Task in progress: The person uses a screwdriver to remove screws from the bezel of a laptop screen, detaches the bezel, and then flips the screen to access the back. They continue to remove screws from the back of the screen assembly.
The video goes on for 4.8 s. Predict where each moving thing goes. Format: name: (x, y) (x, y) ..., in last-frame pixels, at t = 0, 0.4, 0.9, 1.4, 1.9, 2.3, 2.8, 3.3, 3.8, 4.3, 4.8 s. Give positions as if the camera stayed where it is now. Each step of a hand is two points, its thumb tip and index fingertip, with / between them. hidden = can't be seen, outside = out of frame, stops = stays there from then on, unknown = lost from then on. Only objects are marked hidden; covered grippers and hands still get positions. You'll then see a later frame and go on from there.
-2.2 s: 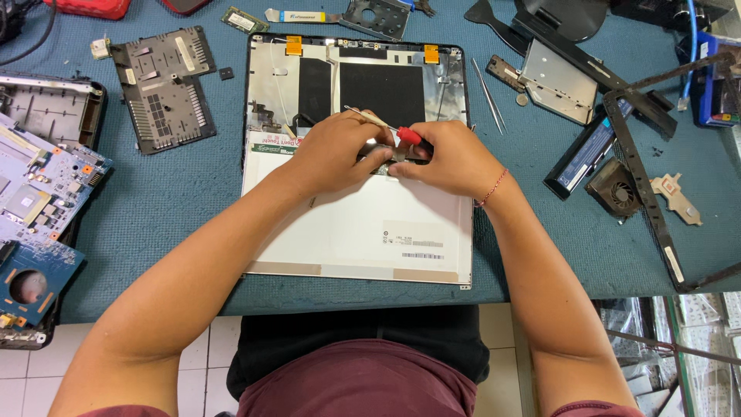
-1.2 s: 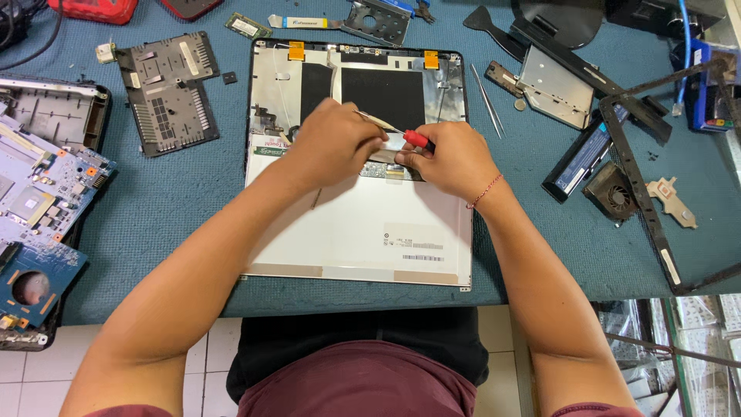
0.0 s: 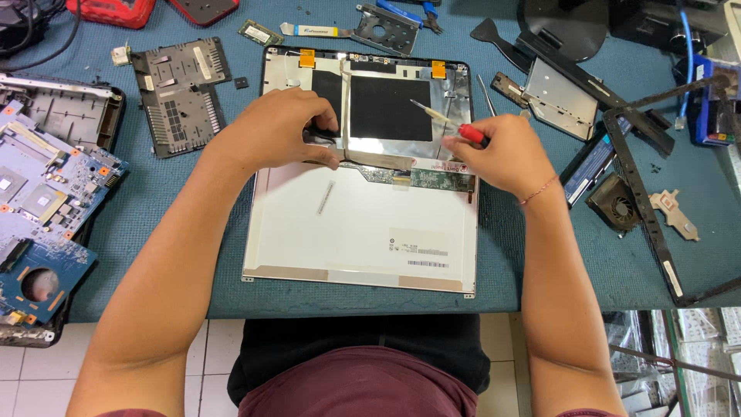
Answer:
red and black screwdriver: (468, 132) (498, 182) (487, 208) (535, 190) (536, 124) (518, 86) (514, 100) (500, 122) stops
laptop LCD panel: (362, 222) (362, 222) (364, 219) (385, 211) (370, 67) (367, 21) (368, 52) (367, 87) (372, 100) (373, 96) (373, 102)
left hand: (333, 162)/(327, 133) (266, 165)/(310, 141) (246, 197)/(278, 185) (252, 193)/(270, 166) (201, 82)/(233, 92) (211, 45)/(233, 49) (224, 72)/(244, 75) (260, 92)/(264, 83) (271, 110)/(268, 97) (292, 109)/(287, 81) (284, 119)/(286, 105)
right hand: (456, 142)/(464, 159) (494, 182)/(478, 174) (481, 198)/(473, 190) (521, 185)/(498, 167) (496, 120)/(508, 132) (501, 85)/(499, 72) (504, 96)/(492, 96) (484, 134)/(478, 121) stops

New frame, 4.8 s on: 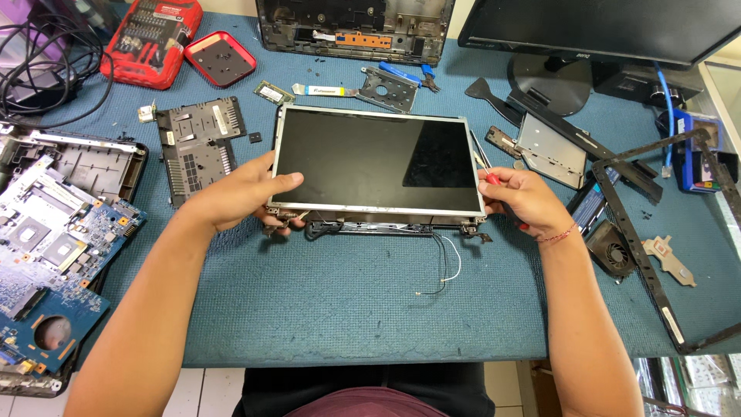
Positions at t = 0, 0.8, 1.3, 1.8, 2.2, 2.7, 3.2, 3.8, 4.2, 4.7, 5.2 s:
red and black screwdriver: (492, 180) (491, 182) (489, 183) (488, 184) (488, 184) (486, 181) (485, 178) (492, 165) (471, 172) (501, 175) (481, 189)
left hand: (294, 179)/(296, 162) (301, 186)/(271, 164) (311, 238)/(305, 233) (339, 231)/(313, 226) (337, 225)/(332, 216) (394, 234)/(395, 212) (473, 225)/(472, 214) (471, 218)/(474, 206) (454, 154)/(454, 148) (391, 118)/(382, 80) (303, 162)/(285, 132)
right hand: (480, 187)/(474, 177) (479, 191)/(476, 177) (475, 192)/(472, 179) (475, 193)/(472, 180) (476, 192)/(472, 180) (478, 187)/(473, 181) (473, 185)/(472, 176) (492, 169)/(481, 161) (470, 174)/(461, 163) (483, 182)/(483, 178) (464, 209)/(472, 178)

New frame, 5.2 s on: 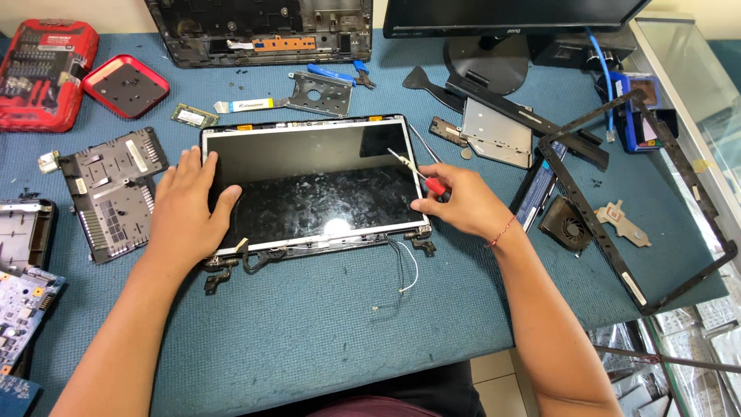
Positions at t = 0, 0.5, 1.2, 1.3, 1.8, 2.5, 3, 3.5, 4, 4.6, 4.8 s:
red and black screwdriver: (432, 184) (427, 194) (385, 199) (374, 210) (354, 226) (358, 225) (359, 228) (363, 227) (480, 128) (489, 179) (469, 189)
left hand: (237, 188)/(213, 157) (241, 190)/(215, 154) (302, 211)/(300, 180) (307, 214)/(309, 189) (311, 209)/(312, 206) (290, 194)/(293, 197) (289, 199)/(295, 200) (303, 215)/(301, 190) (343, 229)/(347, 213) (408, 238)/(409, 227) (407, 236)/(409, 229)
right hand: (418, 208)/(421, 174) (416, 207)/(420, 173) (389, 215)/(381, 190) (379, 226)/(369, 201) (361, 241)/(351, 218) (364, 235)/(356, 215) (366, 240)/(356, 218) (371, 240)/(361, 223) (471, 162)/(470, 119) (472, 192)/(464, 183) (445, 203)/(447, 192)

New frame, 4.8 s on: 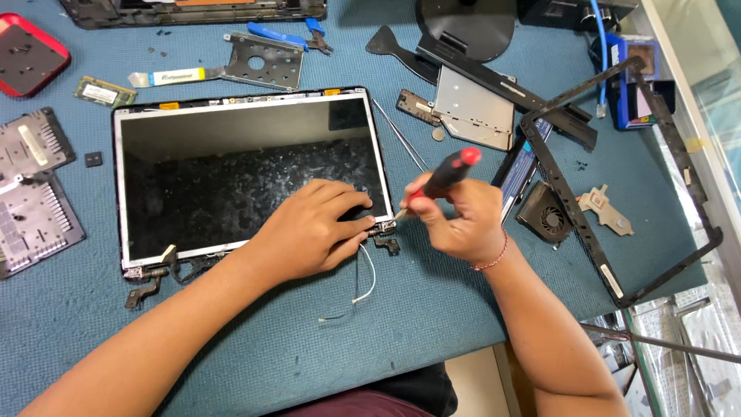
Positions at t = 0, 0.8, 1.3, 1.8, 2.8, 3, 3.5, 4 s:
red and black screwdriver: (433, 186) (412, 196) (419, 197) (422, 194) (419, 196) (420, 196) (416, 200) (413, 209)
left hand: (365, 236)/(369, 226) (366, 232)/(369, 225) (423, 221)/(423, 183) (434, 188)/(454, 162) (446, 203)/(448, 168) (442, 203)/(451, 176) (450, 216)/(449, 163) (432, 195)/(452, 176)
right hand: (404, 203)/(407, 189) (391, 209)/(396, 200) (387, 214)/(412, 209) (401, 207)/(405, 202) (396, 209)/(411, 199) (391, 219)/(410, 201) (394, 217)/(416, 198) (394, 218)/(401, 204)

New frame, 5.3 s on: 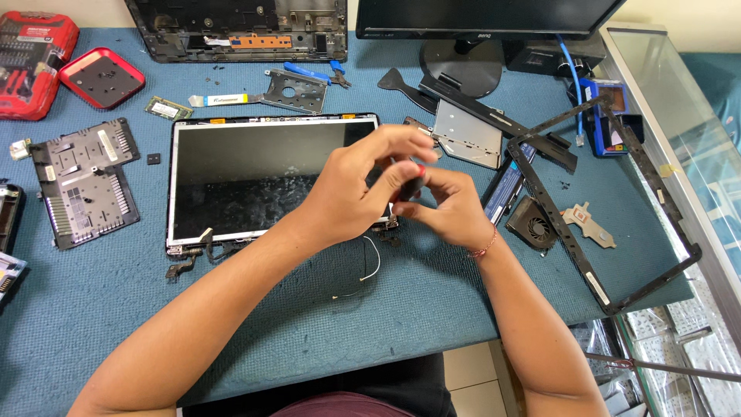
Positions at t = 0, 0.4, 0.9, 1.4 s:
left hand: (418, 164)/(430, 145) (422, 175)/(436, 167) (429, 189)/(429, 150) (430, 185)/(435, 171)
right hand: (390, 210)/(403, 198) (386, 217)/(399, 204) (391, 212)/(424, 195) (380, 222)/(409, 198)

